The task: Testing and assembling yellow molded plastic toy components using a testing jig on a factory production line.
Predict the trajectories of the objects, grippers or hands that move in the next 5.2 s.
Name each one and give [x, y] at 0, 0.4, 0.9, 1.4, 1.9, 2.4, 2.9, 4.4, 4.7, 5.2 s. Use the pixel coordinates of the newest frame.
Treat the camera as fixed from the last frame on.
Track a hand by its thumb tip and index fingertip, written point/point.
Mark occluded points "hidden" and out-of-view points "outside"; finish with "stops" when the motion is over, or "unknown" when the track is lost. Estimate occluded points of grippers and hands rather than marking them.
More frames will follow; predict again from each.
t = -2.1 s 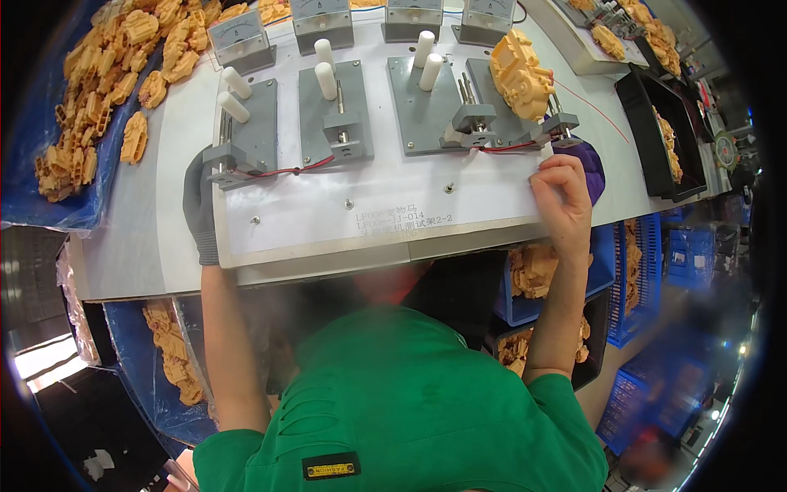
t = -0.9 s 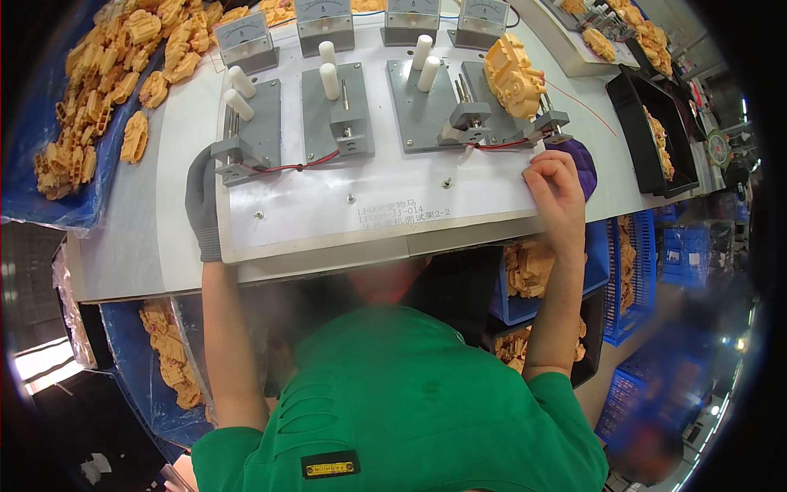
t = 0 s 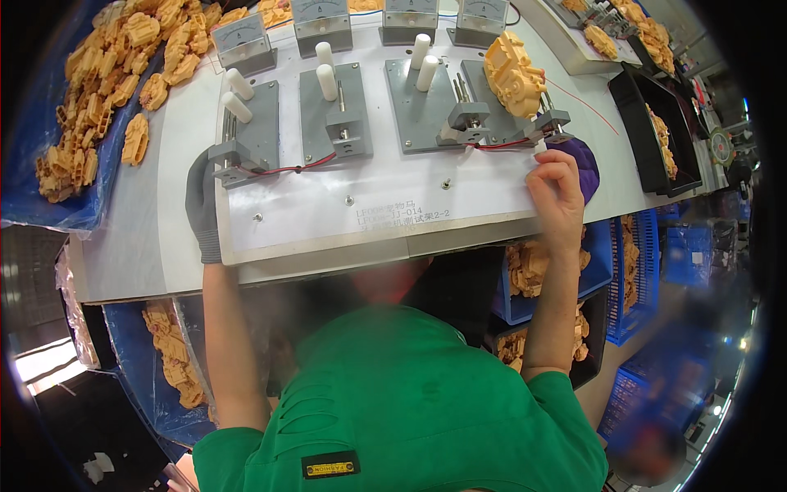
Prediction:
yellow plastic gearbox: [514, 75] [514, 75] [514, 75] [514, 75] [514, 75] [514, 75] [514, 75] [116, 321] hidden hidden
yellow plastic gearbox: [135, 139] [135, 139] [135, 139] [135, 139] [135, 139] [135, 139] [135, 139] [135, 139] [135, 139] [161, 126]
left hand: [210, 169]/[215, 155] [202, 174]/[206, 157] [161, 184]/[177, 165] [165, 182]/[185, 162] [194, 179]/[200, 165] [198, 178]/[203, 162] [151, 115]/[149, 91] [122, 319]/[105, 314] [116, 291]/[97, 288] [162, 123]/[150, 123]
right hand: [526, 181]/[533, 174] [528, 188]/[533, 171] [506, 200]/[511, 189] [507, 199]/[509, 189] [515, 200]/[514, 191] [517, 194]/[516, 190] [536, 186]/[550, 166] [587, 155]/[591, 142] [570, 173]/[568, 153] [391, 273]/[380, 269]

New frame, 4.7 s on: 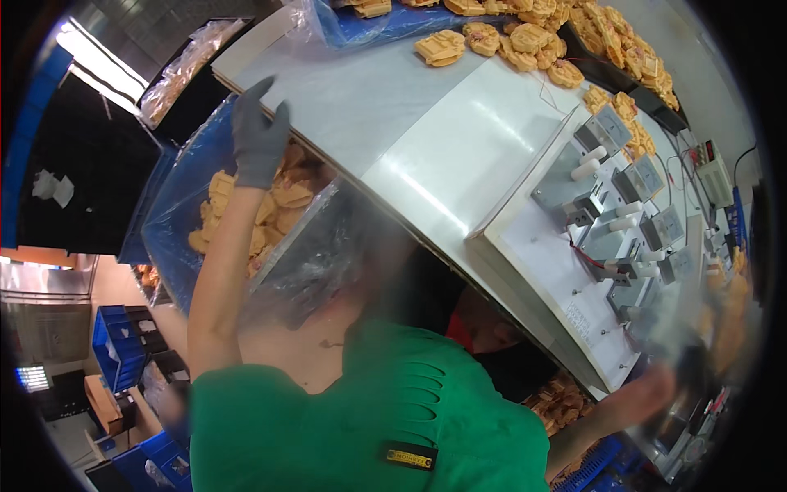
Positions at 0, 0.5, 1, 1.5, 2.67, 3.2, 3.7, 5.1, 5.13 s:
yellow plastic gearbox: [440, 48] [448, 59] [524, 165] [517, 186] [607, 173] [600, 172] stops
yellow plastic gearbox: [482, 39] [482, 39] [482, 39] [482, 39] [482, 39] [482, 39] [474, 50] [629, 182] [630, 184]
left hand: [283, 110]/[269, 86] [459, 61]/[441, 45] [516, 150]/[534, 148] [511, 151]/[521, 138] [615, 171]/[624, 169] [561, 109]/[568, 97] [481, 79]/[477, 54] [607, 167]/[638, 176] [608, 169]/[638, 180]
right hand: [655, 376]/[661, 366] [558, 352]/[565, 347] [512, 253]/[551, 211] [527, 243]/[568, 208] [532, 245]/[560, 224] [533, 250]/[575, 222] [537, 260]/[576, 237] [584, 294]/[603, 283] [584, 294]/[603, 283]

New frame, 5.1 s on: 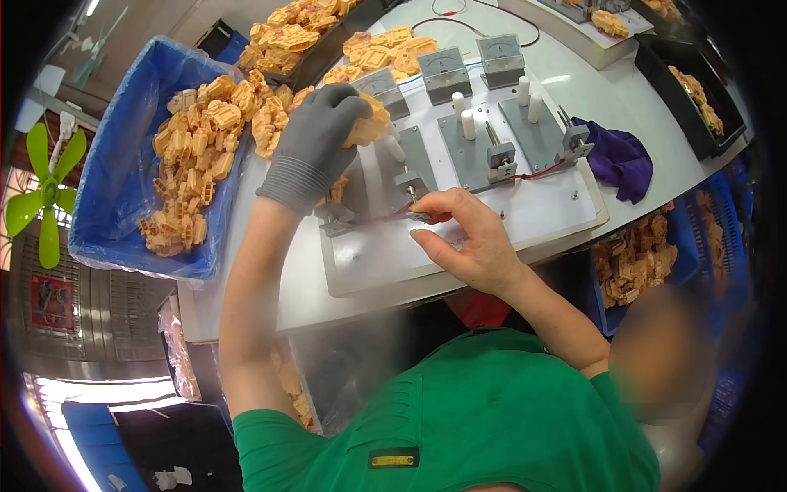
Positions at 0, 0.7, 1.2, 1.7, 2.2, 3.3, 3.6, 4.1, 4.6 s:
yellow plastic gearbox: [366, 119] [374, 123] [393, 149] stops
yellow plastic gearbox: [271, 143] [271, 143] [271, 143] [284, 135] [238, 130] [453, 87] [467, 108] [469, 123] [469, 123]
yellow plastic gearbox: hidden hidden hidden hidden [294, 145] [294, 145] [294, 145] [294, 145] [301, 171]
left hand: [347, 140]/[360, 112] [394, 170]/[433, 119] [276, 131]/[254, 108] [289, 148]/[268, 138] [238, 147]/[240, 134] [460, 81]/[434, 59] [486, 118]/[456, 81] [312, 68]/[296, 60] [307, 149]/[296, 136]
right hand: [421, 238]/[422, 211] [426, 243]/[425, 215] [458, 225]/[458, 182] [471, 231]/[468, 193] [490, 221]/[492, 184] [502, 216]/[510, 189] [504, 216]/[511, 190] [512, 217]/[522, 175] [519, 217]/[530, 175]

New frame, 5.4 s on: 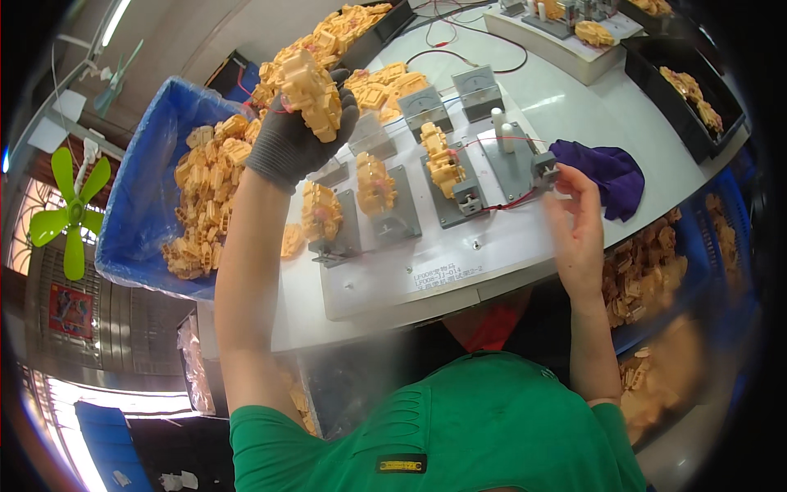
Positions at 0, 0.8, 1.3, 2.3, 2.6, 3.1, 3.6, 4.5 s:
yellow plastic gearbox: [310, 95] [445, 74] [482, 129] [470, 126] [483, 121] [495, 142] [508, 133] [508, 133]
left hand: [300, 73]/[333, 75] [454, 83]/[437, 30] [505, 102]/[491, 97] [509, 86]/[480, 100] [526, 58]/[503, 63] [541, 84]/[523, 81] [454, 66]/[455, 51] [304, 192]/[302, 182]
right hand: [549, 200]/[560, 171] [539, 201]/[555, 171] [536, 203]/[553, 171] [536, 205]/[552, 174] [536, 204]/[554, 174] [540, 202]/[554, 188] [546, 209]/[567, 181] [546, 222]/[551, 227]

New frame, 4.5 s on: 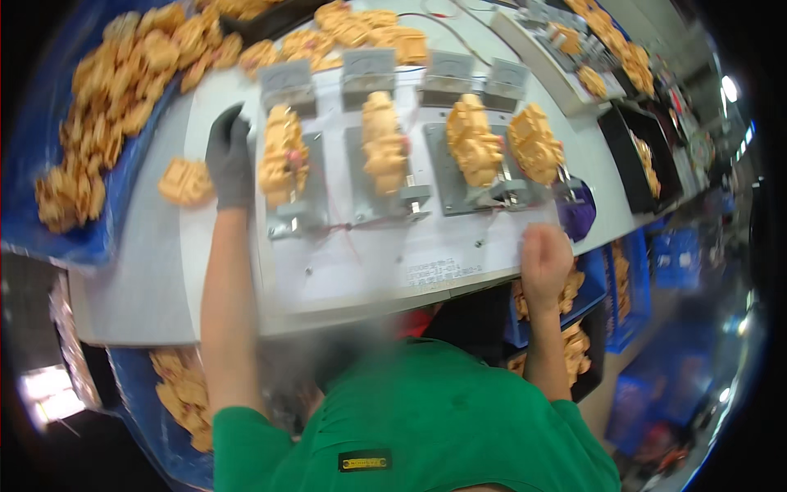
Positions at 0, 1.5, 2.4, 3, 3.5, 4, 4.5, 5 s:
yellow plastic gearbox: hidden [271, 81] [249, 114] [223, 144] [231, 135] [229, 152] [228, 173] [228, 173]
bunch of yellow plastic gearboxes: [160, 49] [160, 49] [160, 49] [160, 49] [160, 49] [160, 49] [160, 49] [163, 72]
left hand: [235, 119]/[234, 106] [282, 140]/[272, 114] [266, 133]/[243, 98] [276, 131]/[263, 99] [283, 126]/[278, 100] [255, 121]/[242, 90] [152, 157]/[130, 148] [159, 156]/[131, 147]
right hand: [530, 231]/[533, 236] [385, 37]/[397, 44] [339, 33]/[362, 22] [347, 29]/[348, 13] [348, 13]/[348, 20] outside [211, 15]/[229, 8] [149, 63]/[164, 42]

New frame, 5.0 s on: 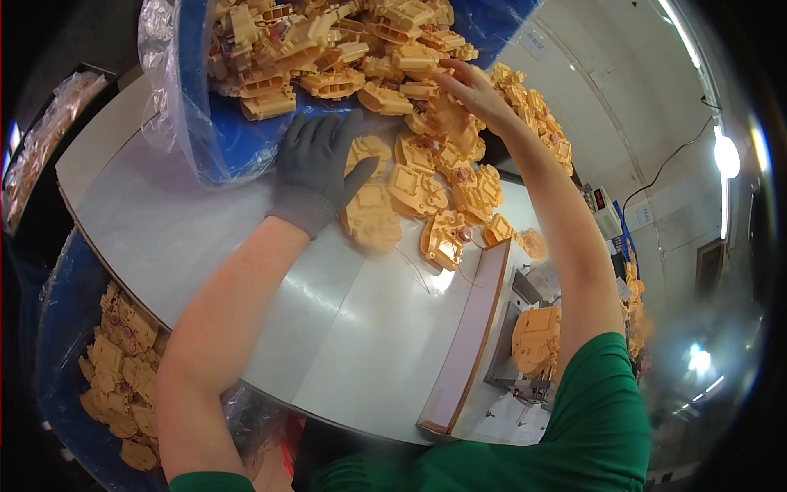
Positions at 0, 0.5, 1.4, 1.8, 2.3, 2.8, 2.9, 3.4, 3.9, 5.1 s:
yellow plastic gearbox: [370, 218] [370, 218] [370, 218] [370, 218] [370, 218] [360, 232] [355, 241] [355, 241] [355, 241] [337, 260]
bunch of yellow plastic gearboxes: [440, 98] [443, 109] [461, 121] [452, 130] [424, 127] [418, 115] [418, 113] [422, 108] [423, 117] [410, 154]
left hand: [365, 160]/[354, 113] [381, 174]/[375, 116] [344, 133]/[344, 80] [332, 131]/[330, 81] [344, 156]/[350, 115] [385, 179]/[378, 129] [383, 170]/[371, 118] [392, 176]/[374, 114] [395, 172]/[373, 106] [370, 147]/[362, 114]
right hand: [438, 73]/[442, 65] [461, 105]/[460, 94] [494, 126]/[496, 123] [494, 127]/[498, 124] [469, 145]/[471, 136] [400, 51]/[418, 16] [401, 59]/[419, 19] [457, 52]/[466, 49] [432, 40]/[440, 46] [411, 95]/[424, 71]

